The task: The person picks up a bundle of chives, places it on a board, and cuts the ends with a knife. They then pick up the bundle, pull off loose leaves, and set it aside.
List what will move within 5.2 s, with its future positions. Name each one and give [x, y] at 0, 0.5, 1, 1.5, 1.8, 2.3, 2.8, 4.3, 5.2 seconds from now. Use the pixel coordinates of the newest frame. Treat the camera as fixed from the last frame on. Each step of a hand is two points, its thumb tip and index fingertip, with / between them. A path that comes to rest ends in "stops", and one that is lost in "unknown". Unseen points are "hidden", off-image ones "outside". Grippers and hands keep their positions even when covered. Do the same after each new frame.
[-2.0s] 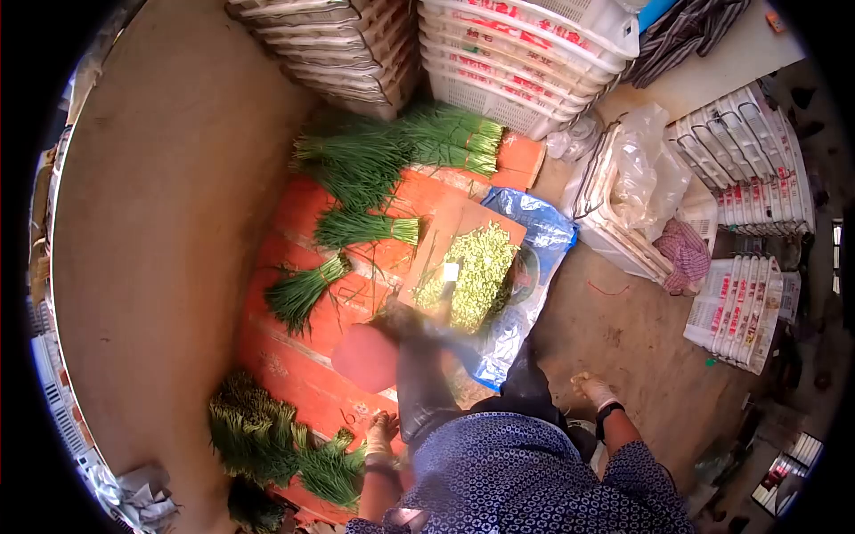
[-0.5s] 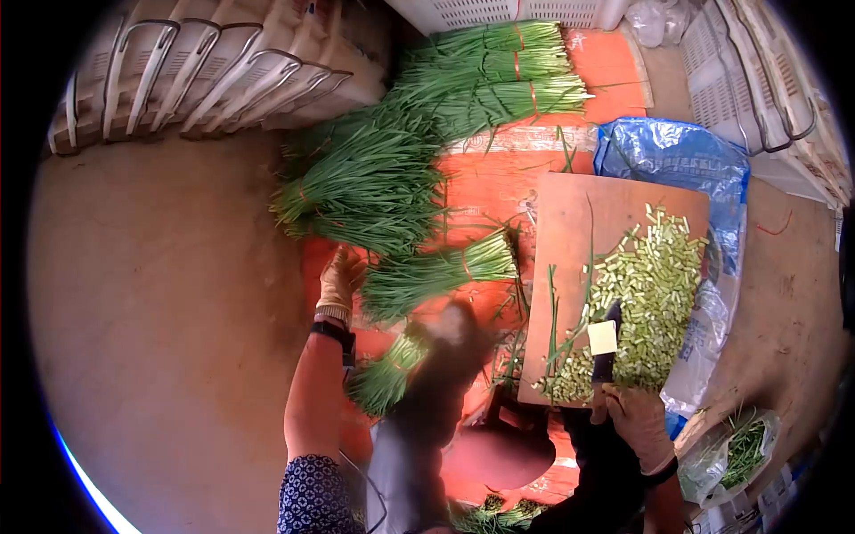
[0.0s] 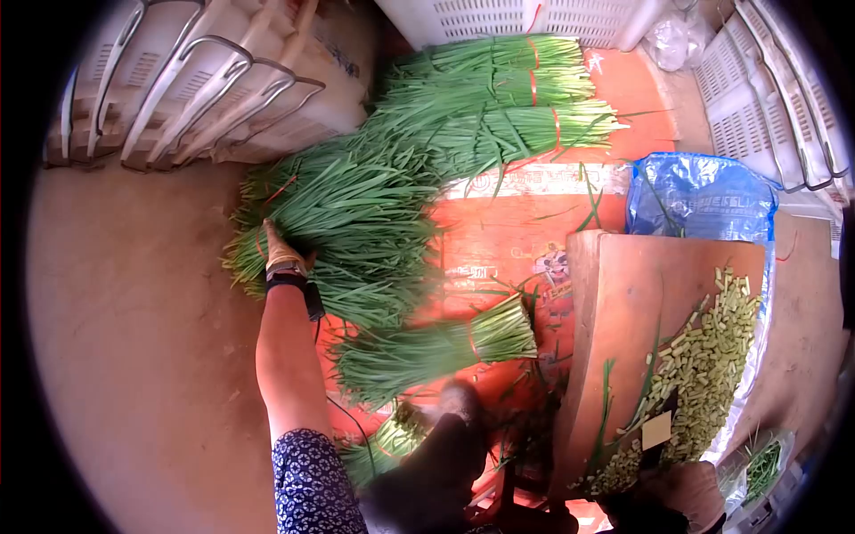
bundle of green chives with red tie: [325, 220] [327, 274] [481, 476] [591, 480] [617, 498] [624, 467] [621, 466] [607, 522] outside
kitchen knife: [656, 438] [656, 442] [672, 448] [714, 516] [699, 505] outside hidden [691, 531] outside
left hand: [265, 216]/[286, 234] [263, 275]/[283, 260] outside/[424, 490] [566, 525]/[589, 478] outside/[645, 497] [644, 493]/[675, 459] [651, 478]/[674, 458] outside/[615, 531] unknown
right hand: [651, 486]/[653, 482] [641, 493]/[646, 487] [647, 487]/[657, 477] outside/[692, 523] [667, 524]/[674, 525] outside [646, 530]/[652, 525] outside/[683, 522] unknown

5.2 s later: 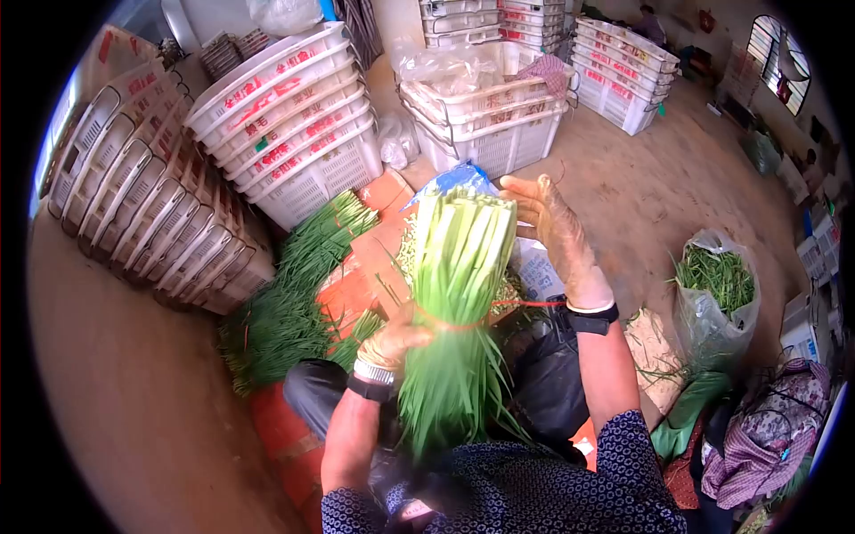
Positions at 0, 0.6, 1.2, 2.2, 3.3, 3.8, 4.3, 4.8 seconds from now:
bundle of green chives with red tie: [454, 314] [380, 281] [388, 283] [401, 276] [402, 270] [406, 276] [405, 277] [412, 286]
left hand: [435, 335]/[443, 291] [434, 352]/[473, 310] [417, 337]/[421, 304] [452, 348]/[436, 322] [451, 351]/[436, 327] [452, 353]/[433, 326] [446, 367]/[424, 332] [451, 370]/[429, 338]
right hand: [552, 178]/[508, 187] [460, 366]/[442, 325] [458, 363]/[440, 322] [410, 255]/[412, 225] [416, 274]/[429, 221] [439, 259]/[443, 256] [491, 176]/[489, 161] [432, 211]/[450, 180]

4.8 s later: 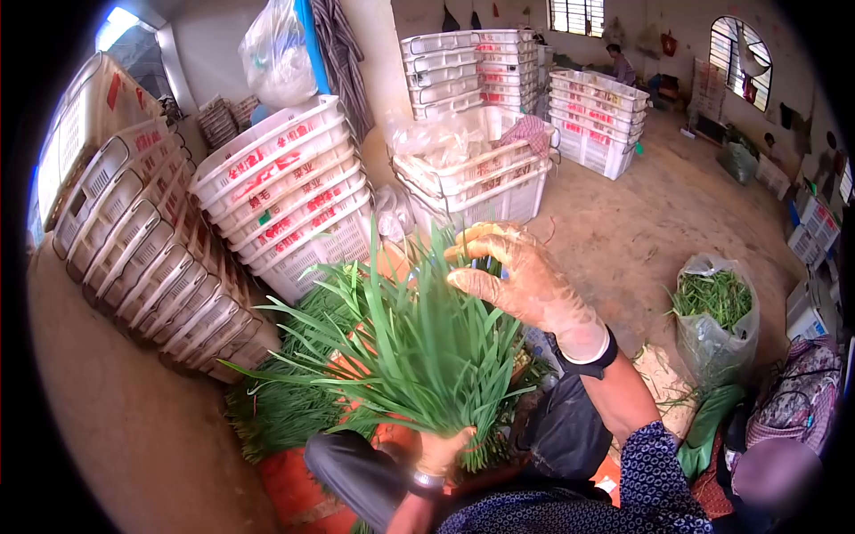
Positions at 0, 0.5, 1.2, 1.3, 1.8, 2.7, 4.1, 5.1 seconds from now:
bundle of green chives with red tie: [427, 354] [430, 354] [436, 351] [431, 355] [430, 350] [447, 368] [449, 290] [431, 334]
left hand: [472, 428]/[447, 400] [475, 428]/[455, 401] [477, 427]/[458, 400] [479, 427]/[460, 400] [476, 428]/[456, 399] [485, 428]/[462, 396] [490, 379]/[485, 373] [451, 392]/[441, 374]
right hand: [453, 285]/[464, 256] [463, 263]/[462, 271] [475, 273]/[476, 238] [452, 290]/[457, 266] [477, 275]/[473, 259] [465, 308]/[451, 291] [521, 335]/[521, 322] [470, 408]/[467, 383]

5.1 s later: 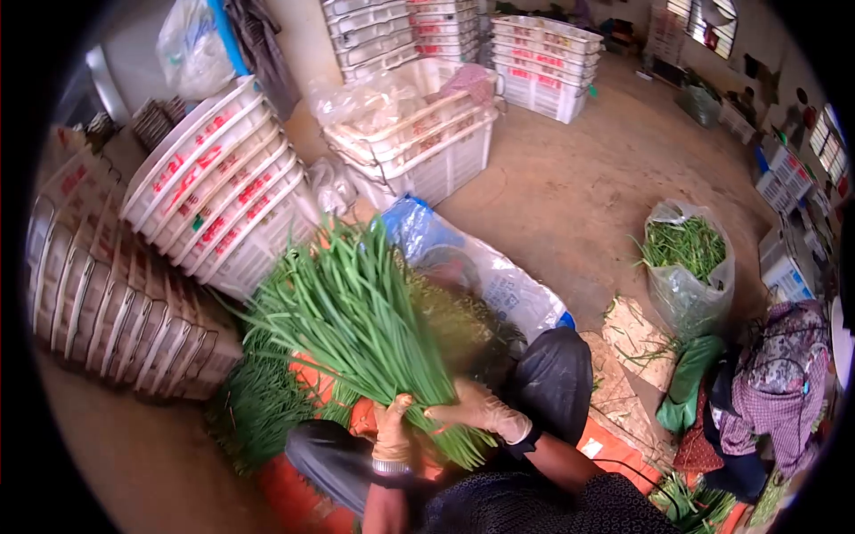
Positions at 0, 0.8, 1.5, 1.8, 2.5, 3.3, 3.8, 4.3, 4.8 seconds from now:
bundle of green chives with red tie: [374, 334] [374, 341] [382, 340] [389, 345] [405, 338] [397, 344] [418, 353] [450, 348] [458, 357]
left hand: [407, 397]/[394, 374] [402, 392]/[384, 370] [405, 403]/[395, 376] [420, 407]/[397, 375] [425, 403]/[400, 377] [430, 409]/[412, 389] [441, 418]/[412, 386] [454, 417]/[437, 392] [457, 420]/[448, 396]
right hand: [429, 412]/[423, 382] [456, 351]/[457, 318] [457, 315]/[438, 320] [408, 321]/[384, 284] [421, 287]/[429, 276] [371, 282]/[369, 271] [366, 303]/[337, 267] [312, 263]/[317, 243] [295, 308]/[311, 292]

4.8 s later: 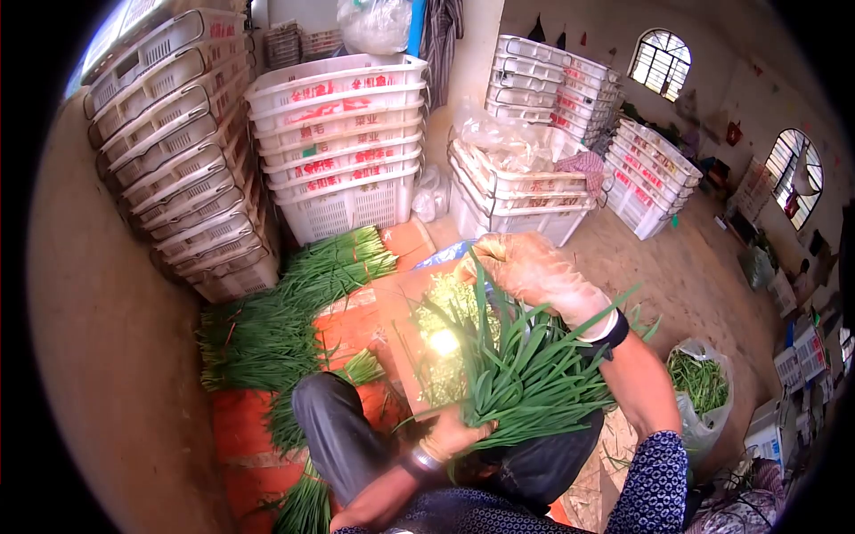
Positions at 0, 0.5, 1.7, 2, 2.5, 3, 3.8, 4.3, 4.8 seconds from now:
bundle of green chives with red tie: [521, 374] [522, 379] [470, 349] [475, 347] [477, 350] [483, 354] [455, 333] [463, 333] [451, 336]
left hand: [494, 426]/[494, 404] [493, 422]/[491, 401] [468, 410]/[458, 378] [471, 407]/[463, 384] [470, 405]/[467, 390] [475, 410]/[469, 390] [450, 393]/[446, 370] [456, 395]/[452, 372] [444, 395]/[445, 374]
right hand: [468, 264]/[473, 261] [460, 290]/[447, 275] [565, 338]/[564, 321] [559, 335]/[563, 323] [554, 321]/[561, 303] [538, 281]/[543, 270] [591, 308]/[587, 300] [541, 339]/[550, 333] [559, 323]/[559, 313]

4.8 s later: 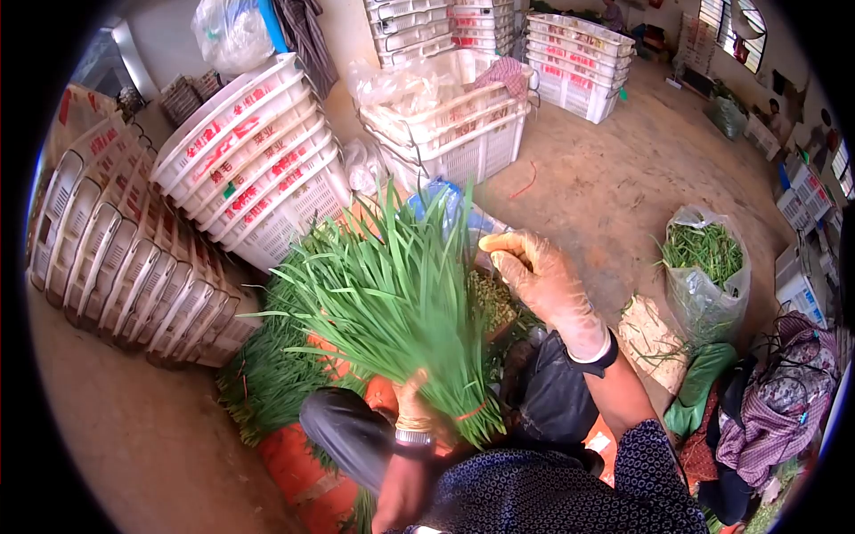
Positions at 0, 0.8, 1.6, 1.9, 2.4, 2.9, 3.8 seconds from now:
left hand: [421, 372]/[420, 348] [411, 360]/[400, 339] [406, 347]/[389, 328] [411, 349]/[395, 331] [423, 354]/[403, 337] stops
right hand: [492, 264]/[489, 251] [443, 346]/[447, 322] [444, 344]/[447, 313] [460, 321]/[476, 266] [406, 303]/[408, 290] [429, 314]/[424, 309] [438, 287]/[421, 306]

